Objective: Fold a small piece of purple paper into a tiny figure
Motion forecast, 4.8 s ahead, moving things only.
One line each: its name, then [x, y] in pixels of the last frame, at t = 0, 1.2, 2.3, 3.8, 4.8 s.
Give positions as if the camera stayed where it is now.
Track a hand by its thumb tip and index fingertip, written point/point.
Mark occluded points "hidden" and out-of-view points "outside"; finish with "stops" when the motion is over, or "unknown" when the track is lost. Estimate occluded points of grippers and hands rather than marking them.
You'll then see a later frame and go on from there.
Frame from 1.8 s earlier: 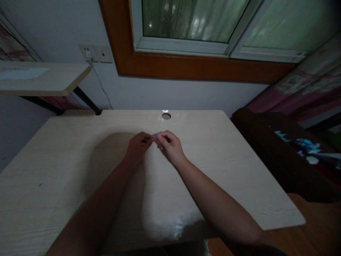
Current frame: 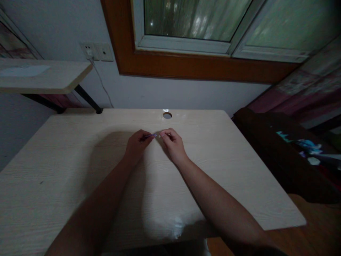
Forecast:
right hand: [161, 134]/[160, 135] [158, 136]/[158, 138] [157, 137]/[158, 138] stops

